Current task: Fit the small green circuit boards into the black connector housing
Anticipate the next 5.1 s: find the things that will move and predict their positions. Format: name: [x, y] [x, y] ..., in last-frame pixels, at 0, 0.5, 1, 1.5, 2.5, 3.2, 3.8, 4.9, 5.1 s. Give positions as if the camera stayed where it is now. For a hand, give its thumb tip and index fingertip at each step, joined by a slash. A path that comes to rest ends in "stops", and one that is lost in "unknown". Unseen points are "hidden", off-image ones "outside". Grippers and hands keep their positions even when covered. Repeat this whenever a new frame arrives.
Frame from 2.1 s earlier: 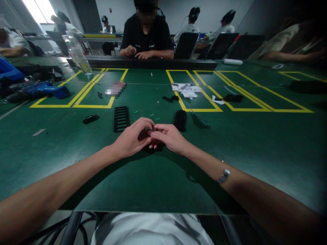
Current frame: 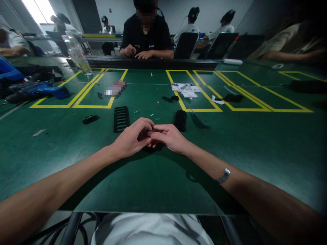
left hand: [151, 138]/[152, 132] [152, 139]/[158, 123] [152, 139]/[160, 123] [152, 140]/[159, 124] [156, 142]/[160, 127] [149, 129]/[157, 124] [150, 129]/[153, 132] [149, 126]/[152, 125] [150, 127]/[153, 124]
right hand: [149, 135]/[147, 136] [149, 133]/[150, 137] [148, 135]/[149, 136] [149, 135]/[149, 138] [147, 139]/[147, 141] [148, 136]/[146, 140] [150, 129]/[146, 138] [151, 127]/[147, 130] [151, 127]/[147, 127]

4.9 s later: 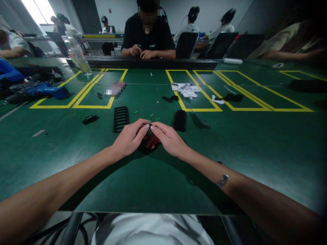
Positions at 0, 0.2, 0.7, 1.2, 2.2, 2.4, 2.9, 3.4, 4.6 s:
left hand: [149, 127]/[152, 125] [149, 127]/[152, 125] [149, 127]/[146, 136] [150, 128]/[146, 137] [151, 129]/[149, 140] [151, 129]/[149, 140] [151, 129]/[150, 138] [151, 129]/[152, 136] [152, 126]/[154, 133]

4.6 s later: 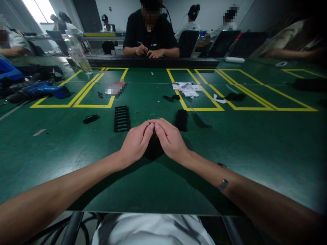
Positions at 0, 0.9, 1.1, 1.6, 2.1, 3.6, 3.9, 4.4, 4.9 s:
left hand: [153, 126]/[155, 133] [152, 125]/[158, 126] [152, 125]/[158, 125] [152, 124]/[158, 124] [153, 123]/[155, 132] [158, 137]/[154, 136] [158, 137]/[153, 136] [158, 136]/[149, 137] [158, 136]/[149, 138]

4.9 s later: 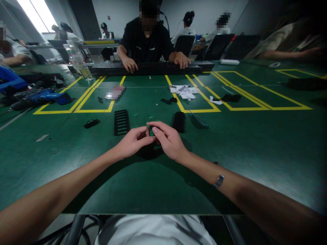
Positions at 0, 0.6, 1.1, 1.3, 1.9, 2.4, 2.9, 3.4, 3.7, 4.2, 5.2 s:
left hand: [156, 138]/[147, 141] [156, 139]/[146, 141] [155, 139]/[148, 141] [155, 138]/[147, 141] [150, 132]/[147, 135] [151, 132]/[146, 140] [152, 134]/[151, 142] [152, 134]/[152, 140] [151, 134]/[150, 140] [152, 134]/[153, 140] [153, 136]/[154, 136]

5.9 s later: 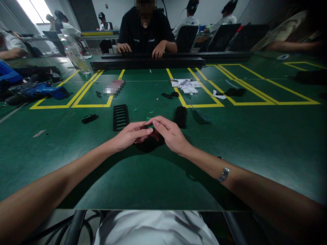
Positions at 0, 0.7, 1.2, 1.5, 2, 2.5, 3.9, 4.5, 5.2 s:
left hand: [154, 130]/[155, 130] [154, 130]/[152, 136] [157, 137]/[148, 141] [158, 143]/[157, 122] [151, 134]/[154, 127] [154, 136]/[158, 127] [153, 130]/[159, 126] [153, 129]/[160, 127] [151, 131]/[157, 123]
right hand: [154, 122]/[147, 126] [153, 124]/[148, 121] [155, 123]/[150, 119] [154, 127]/[149, 119] [150, 130]/[148, 128] [151, 133]/[146, 130] [154, 131]/[147, 128] [153, 131]/[146, 129] [154, 129]/[147, 128]

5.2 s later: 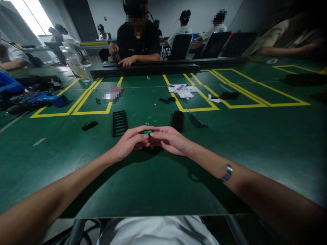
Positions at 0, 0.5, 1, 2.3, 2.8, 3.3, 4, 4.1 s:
black connector housing with green circuit board: [148, 133] [148, 134] [146, 135] [144, 134] [142, 130] [140, 133] [135, 126] [137, 125]
small green-handled screwdriver: [197, 120] [197, 120] [197, 120] [197, 120] [197, 120] [198, 108] [153, 124] [155, 123]
left hand: [148, 137]/[154, 129] [152, 139]/[157, 128] [151, 138]/[156, 127] [148, 137]/[140, 138] [146, 134]/[145, 127] [146, 136]/[150, 126] [142, 127]/[145, 124] [143, 126]/[146, 123]
right hand: [151, 135]/[145, 134] [152, 137]/[146, 133] [151, 135]/[146, 131] [146, 137]/[146, 131] [189, 106]/[192, 108] [194, 109]/[197, 110] [154, 130]/[151, 125] [156, 129]/[154, 126]

